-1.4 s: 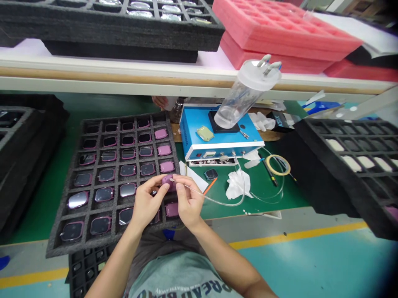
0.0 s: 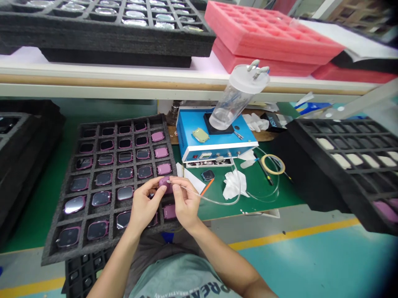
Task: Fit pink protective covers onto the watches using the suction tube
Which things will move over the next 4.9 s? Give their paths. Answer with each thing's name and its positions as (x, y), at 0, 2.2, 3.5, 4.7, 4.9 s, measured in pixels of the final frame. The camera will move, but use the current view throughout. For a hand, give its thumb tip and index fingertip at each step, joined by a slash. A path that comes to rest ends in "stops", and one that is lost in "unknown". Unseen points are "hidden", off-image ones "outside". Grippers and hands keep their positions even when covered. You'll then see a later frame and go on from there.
pink watch case: (165, 183) (158, 127) stops
right hand: (177, 185)/(171, 183) (177, 192)/(173, 188) stops

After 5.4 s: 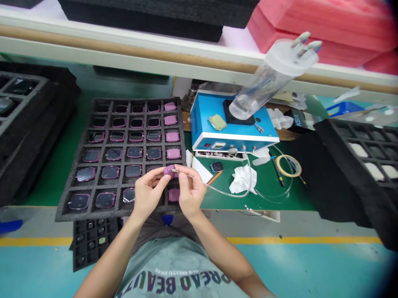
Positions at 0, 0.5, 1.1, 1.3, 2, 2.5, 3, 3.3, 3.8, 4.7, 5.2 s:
pink watch case: (170, 171) (170, 171) (170, 171) (170, 171) (170, 172) (170, 171) (156, 197) stops
pink watch case: (156, 175) (156, 175) (156, 175) (156, 175) (156, 175) (156, 175) (156, 175) (158, 168) (168, 173) stops
left hand: (172, 176)/(169, 169) (173, 176)/(169, 170) (172, 176)/(170, 170) (173, 176)/(169, 170) (172, 176)/(170, 170) (171, 176)/(169, 170) (156, 188)/(161, 181) (159, 172)/(161, 165) (169, 175)/(169, 169) stops

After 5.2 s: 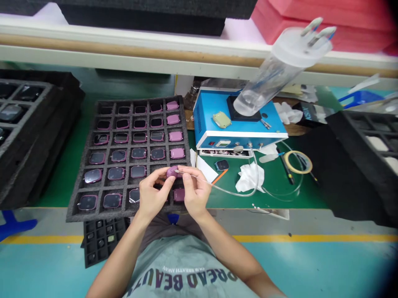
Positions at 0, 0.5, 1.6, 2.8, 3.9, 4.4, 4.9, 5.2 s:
pink watch case: (172, 171) (173, 172) (172, 173) (158, 170) stops
pink watch case: (158, 153) (158, 153) (158, 153) (161, 152) (172, 173) stops
left hand: (173, 176)/(173, 169) (174, 177)/(173, 169) (174, 177)/(173, 169) (160, 157)/(164, 153) (172, 175)/(172, 168) stops

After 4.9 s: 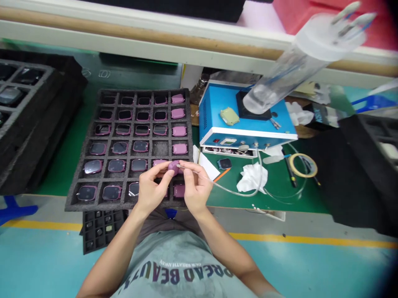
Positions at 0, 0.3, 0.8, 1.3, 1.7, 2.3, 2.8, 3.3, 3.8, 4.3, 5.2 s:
pink watch case: (174, 167) (175, 166) (174, 166) (174, 166) (174, 166) (174, 167) (166, 152) (160, 150) stops
pink watch case: (160, 130) (160, 130) (160, 130) (160, 130) (160, 130) (160, 130) (160, 130) (161, 130) (173, 168) (163, 167) (169, 166)
left hand: (174, 170)/(174, 163) (174, 169)/(173, 163) (174, 170)/(173, 163) (174, 170)/(173, 163) (174, 170)/(173, 163) (174, 170)/(173, 163) (164, 155)/(169, 150) (158, 133)/(162, 128) (172, 171)/(174, 163) (168, 170)/(162, 157) (172, 171)/(168, 162)

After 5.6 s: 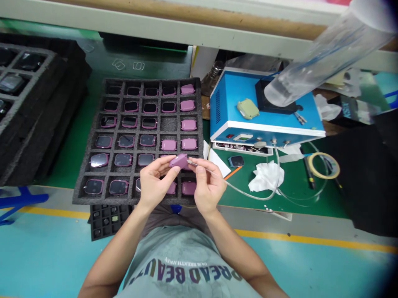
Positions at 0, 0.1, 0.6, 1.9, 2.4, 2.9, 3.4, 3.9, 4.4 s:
pink watch case: (179, 161) (179, 161) (180, 162) (179, 162) (179, 162) (179, 162) (179, 162) (168, 124) (168, 124)
left hand: (182, 167)/(177, 157) (182, 167)/(177, 157) (183, 169)/(178, 158) (182, 169)/(177, 158) (182, 168)/(177, 158) (182, 168)/(177, 157) (180, 170)/(176, 159) (163, 120)/(167, 116) (171, 113)/(174, 108)

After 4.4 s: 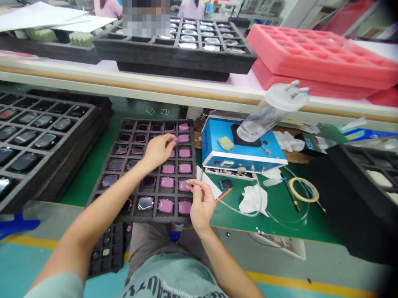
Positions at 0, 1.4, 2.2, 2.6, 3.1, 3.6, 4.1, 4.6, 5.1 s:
pink watch case: (173, 139) (181, 180) stops
left hand: (174, 144)/(176, 141) (182, 185)/(178, 176) stops

